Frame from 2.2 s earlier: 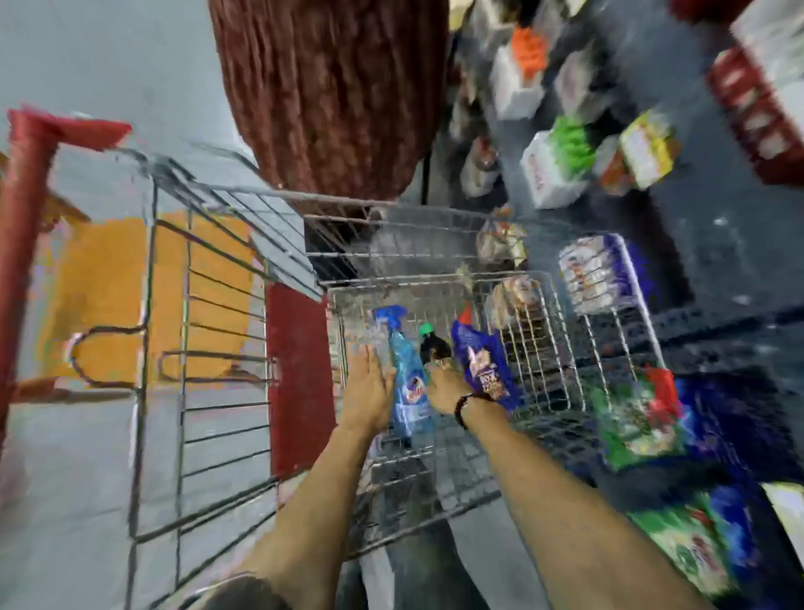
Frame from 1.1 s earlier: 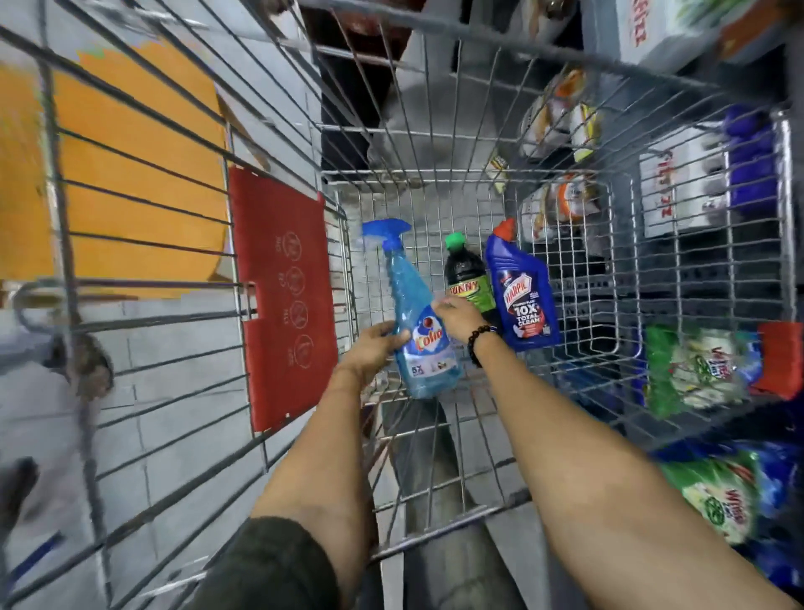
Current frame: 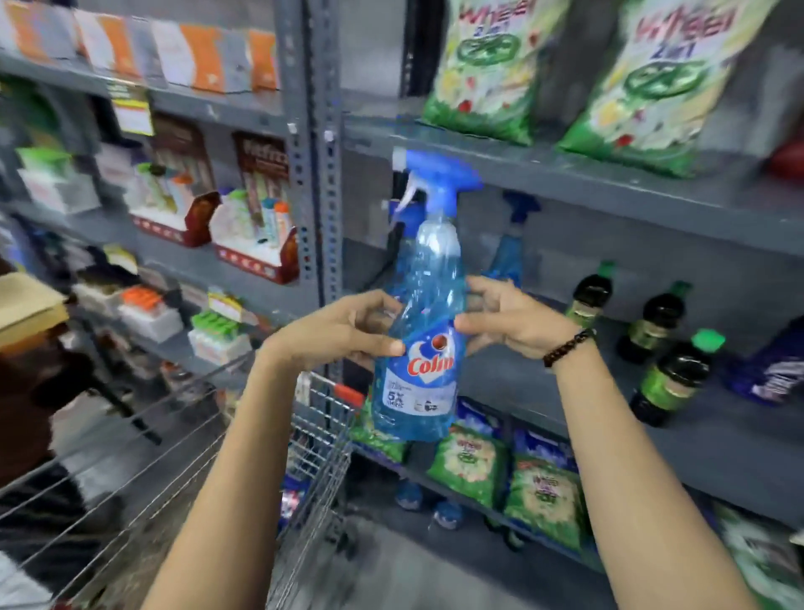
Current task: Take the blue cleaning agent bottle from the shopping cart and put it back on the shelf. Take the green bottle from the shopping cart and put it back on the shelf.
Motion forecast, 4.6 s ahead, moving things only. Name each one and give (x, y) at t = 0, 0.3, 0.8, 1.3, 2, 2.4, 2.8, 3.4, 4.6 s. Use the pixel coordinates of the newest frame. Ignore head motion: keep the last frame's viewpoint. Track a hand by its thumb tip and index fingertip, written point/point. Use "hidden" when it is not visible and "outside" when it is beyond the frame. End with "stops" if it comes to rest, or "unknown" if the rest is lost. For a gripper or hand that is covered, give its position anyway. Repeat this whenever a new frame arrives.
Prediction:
blue Colin spray bottle: (425, 308) (490, 310) (496, 286) stops
dark Sunny bottle with green cap: (222, 530) (222, 530) (222, 530) (222, 530) (222, 530) (230, 537) (222, 536) (199, 394) (601, 340)
left hand: (400, 353)/(402, 325) (469, 339)/(468, 314) (475, 317)/(473, 294) (381, 402)/(365, 387) (193, 574)/(197, 577) (221, 554)/(231, 540) (211, 549)/(223, 544) (179, 391)/(199, 383) (573, 349)/(580, 331)
right hand: (451, 323)/(433, 294) (503, 336)/(501, 312) (503, 314)/(506, 293) (405, 388)/(424, 376) (237, 509)/(246, 512) (228, 520)/(237, 530) (219, 520)/(228, 530) (226, 370)/(223, 369) (605, 356)/(602, 335)

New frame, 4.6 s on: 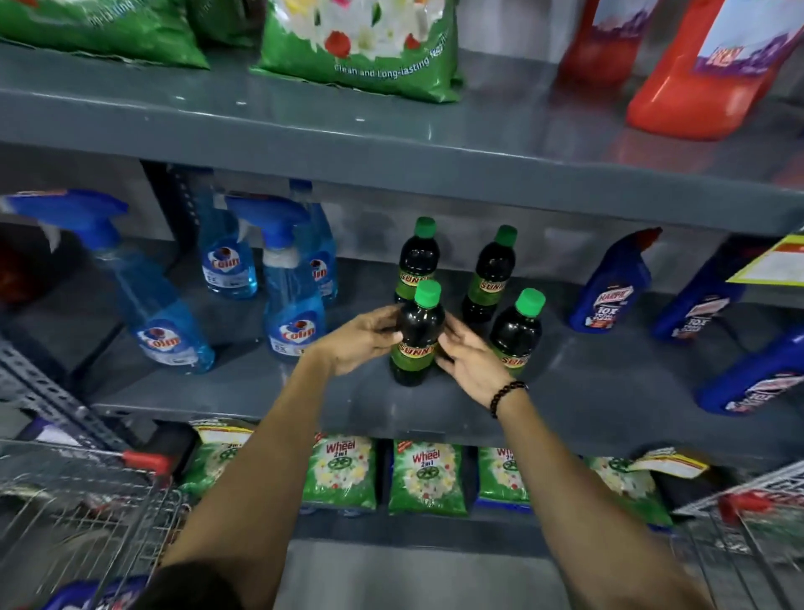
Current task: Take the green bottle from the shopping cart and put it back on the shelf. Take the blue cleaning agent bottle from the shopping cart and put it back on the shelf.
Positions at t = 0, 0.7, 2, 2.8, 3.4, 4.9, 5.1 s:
blue Harpic bottle with red cap: (94, 594) (94, 594) outside outside (387, 446) (647, 352) (647, 353)
left hand: (400, 341)/(410, 311) (235, 459)/(239, 448) outside outside (316, 419)/(338, 398) (619, 398)/(604, 367) (620, 399)/(599, 372)
right hand: (437, 339)/(434, 311) (306, 433)/(319, 417) (71, 599)/(95, 598) outside (449, 451)/(453, 398) (634, 405)/(635, 380) (637, 405)/(637, 379)

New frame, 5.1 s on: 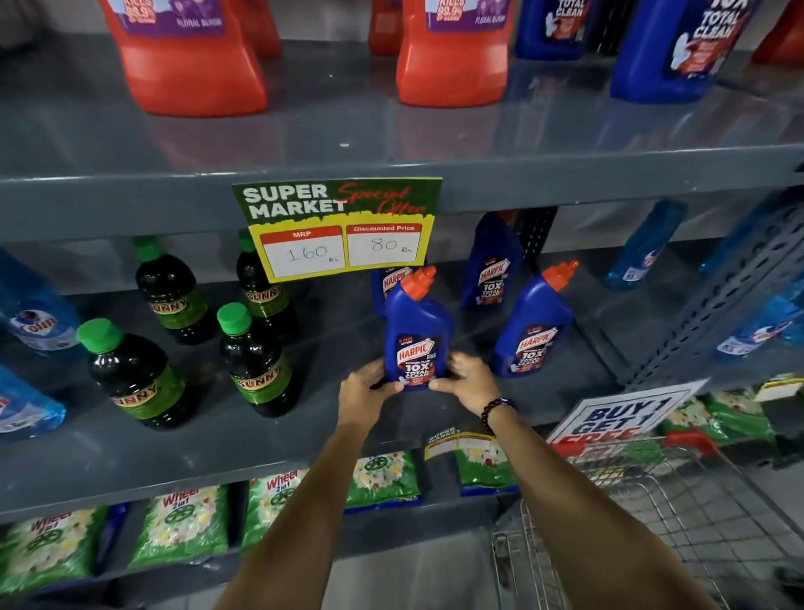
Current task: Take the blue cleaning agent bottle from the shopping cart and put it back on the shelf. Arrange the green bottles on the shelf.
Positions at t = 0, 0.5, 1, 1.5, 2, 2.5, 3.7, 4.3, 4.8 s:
dark Sunny bottle with green cap: (258, 362) (258, 362) (258, 362) (258, 362) (258, 362) (258, 362) (256, 354) (252, 356) (234, 360)
left hand: (403, 388)/(389, 362) (405, 392)/(392, 366) (402, 392)/(390, 368) (402, 393)/(389, 368) (375, 418)/(363, 381) (239, 457)/(238, 433) (253, 402)/(252, 381) (251, 417)/(250, 386) (129, 488)/(140, 463)
right hand: (427, 387)/(433, 359) (431, 392)/(434, 363) (429, 390)/(434, 361) (429, 390)/(434, 361) (437, 397)/(450, 362) (320, 440)/(347, 414) (273, 410)/(292, 374) (271, 417)/(294, 374) (220, 457)/(264, 424)

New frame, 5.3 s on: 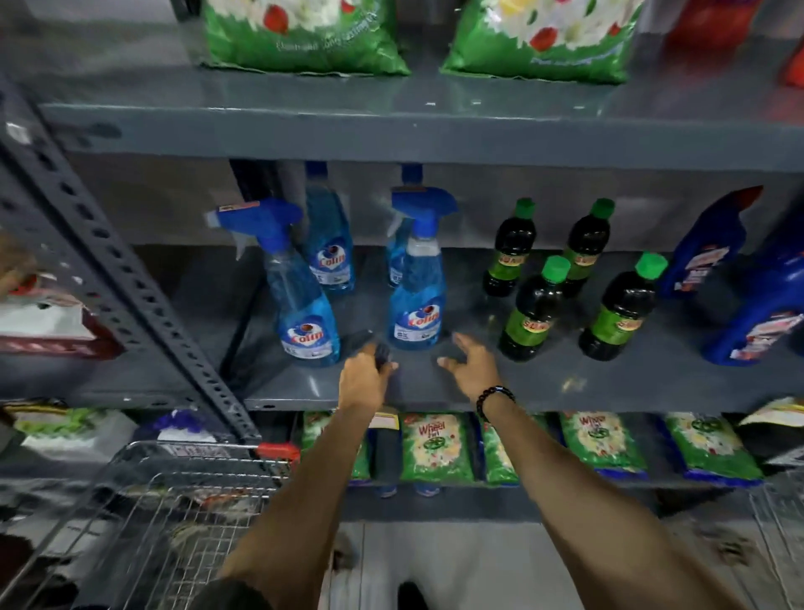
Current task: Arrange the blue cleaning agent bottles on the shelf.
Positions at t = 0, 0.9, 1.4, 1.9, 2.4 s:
right hand: (439, 360)/(454, 334) (432, 358)/(433, 339) stops

